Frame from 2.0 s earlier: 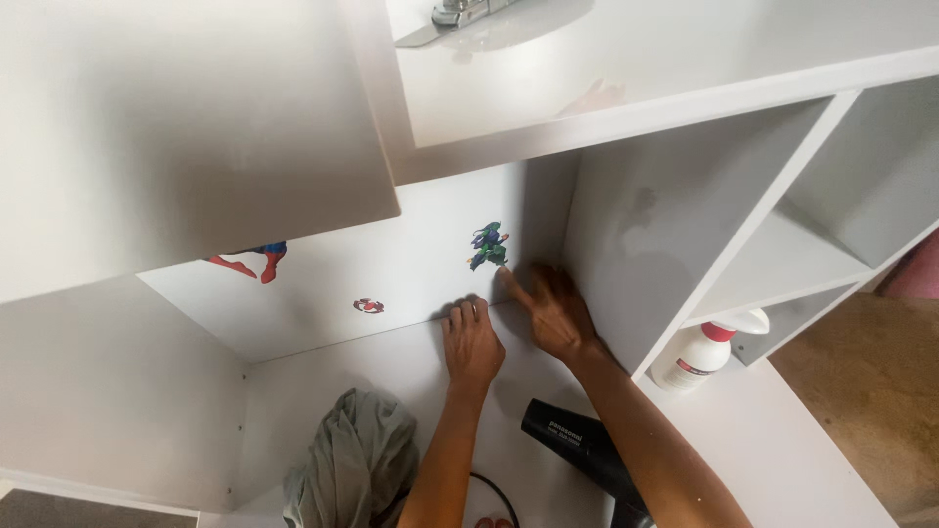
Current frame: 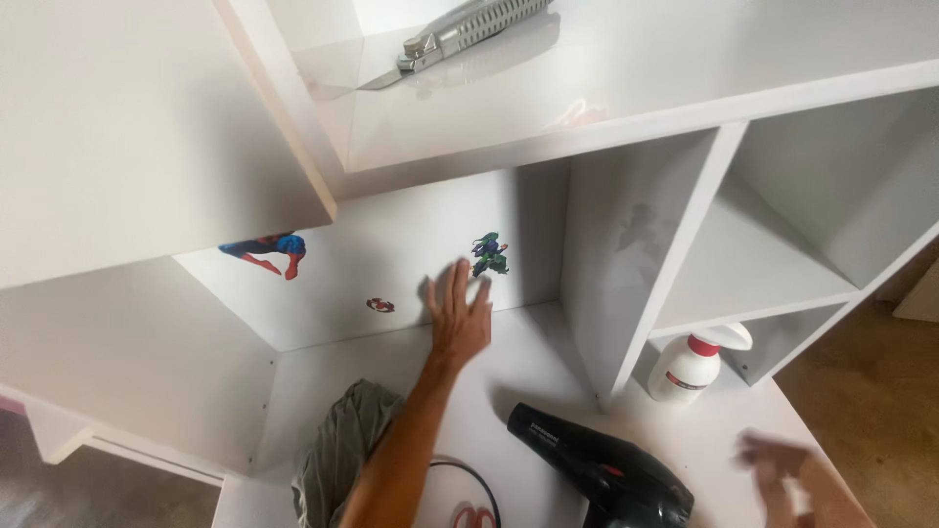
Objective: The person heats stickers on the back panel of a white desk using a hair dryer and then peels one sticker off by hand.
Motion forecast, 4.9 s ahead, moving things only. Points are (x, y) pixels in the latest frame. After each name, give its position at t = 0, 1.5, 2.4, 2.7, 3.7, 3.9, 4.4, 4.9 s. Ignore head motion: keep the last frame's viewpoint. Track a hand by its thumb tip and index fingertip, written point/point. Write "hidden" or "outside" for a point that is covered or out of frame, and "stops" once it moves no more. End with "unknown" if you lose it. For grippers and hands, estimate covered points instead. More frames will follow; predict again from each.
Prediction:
left hand: (488, 311)/(489, 278) (489, 221)/(520, 186) (485, 236)/(523, 184) (484, 239)/(520, 187) (468, 223)/(520, 185) (477, 241)/(519, 187) (459, 226)/(517, 189) (455, 229)/(517, 192)
right hand: (739, 476)/(740, 468) (777, 445)/(801, 472) stops

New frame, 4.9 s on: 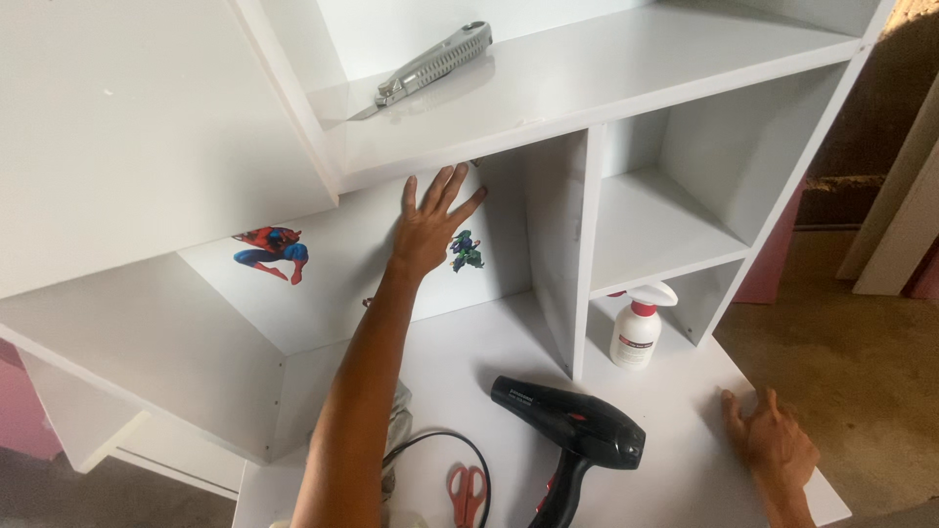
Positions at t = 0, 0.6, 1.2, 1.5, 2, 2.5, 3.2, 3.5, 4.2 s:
left hand: (437, 231)/(486, 194) (444, 253)/(485, 196) (446, 252)/(483, 199) (454, 254)/(485, 198) (456, 265)/(484, 199) (472, 235)/(485, 194) (477, 238)/(484, 193) stops

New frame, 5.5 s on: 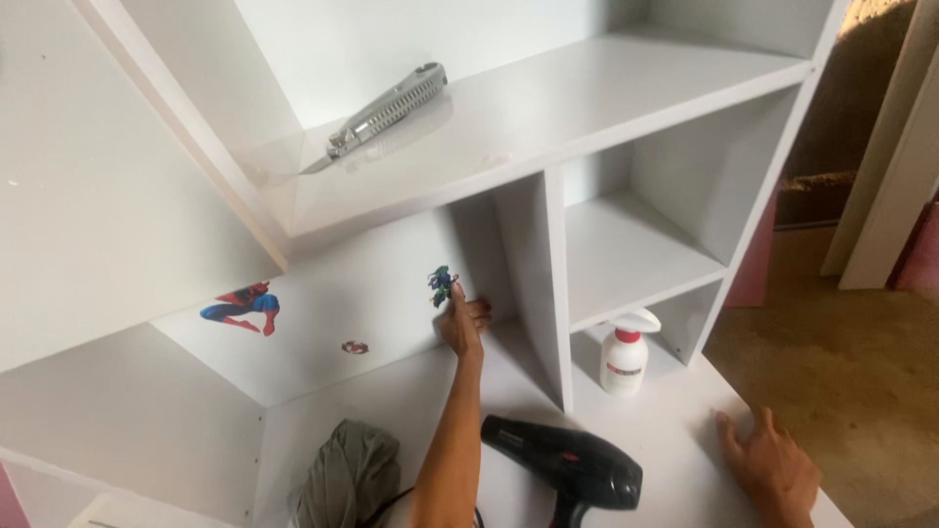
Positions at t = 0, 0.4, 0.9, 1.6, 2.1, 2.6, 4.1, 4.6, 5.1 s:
left hand: (455, 288)/(482, 304) (477, 296)/(475, 330) (481, 300)/(493, 315) (481, 300)/(481, 325) (479, 303)/(482, 330) (480, 302)/(490, 327) (462, 301)/(493, 318) (460, 304)/(490, 319) (455, 305)/(492, 322)
right hand: (724, 421)/(754, 435) (729, 417)/(763, 430) (736, 418)/(768, 419) stops

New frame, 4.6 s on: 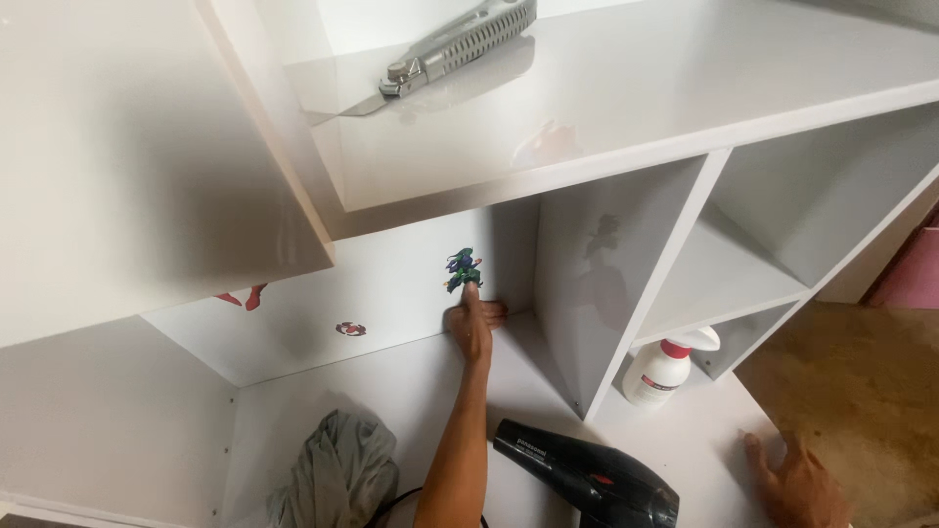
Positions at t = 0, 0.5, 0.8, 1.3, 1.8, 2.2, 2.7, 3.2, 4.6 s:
left hand: (469, 291)/(499, 310) (464, 292)/(500, 313) (459, 295)/(499, 311) (458, 293)/(499, 310) (456, 310)/(496, 321) (489, 325)/(479, 296) (482, 335)/(464, 285) (478, 338)/(454, 290) (485, 338)/(454, 293)
right hand: (750, 440)/(782, 435) (751, 441)/(778, 437) (748, 440)/(777, 433) (745, 440)/(775, 435) (800, 436)/(822, 454) (491, 330)/(521, 317) (487, 269)/(515, 288) (484, 272)/(502, 280) (491, 271)/(504, 284)

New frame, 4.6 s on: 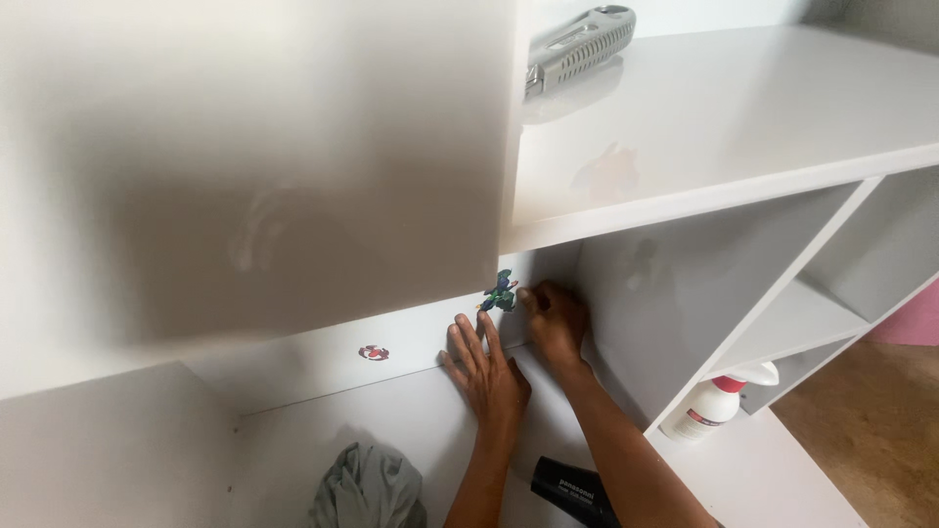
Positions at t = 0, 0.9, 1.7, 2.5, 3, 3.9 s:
right hand: (521, 297)/(532, 310) (509, 305)/(532, 317) (521, 303)/(536, 312) (513, 312)/(536, 315) (505, 311)/(538, 314) (511, 320)/(537, 317)

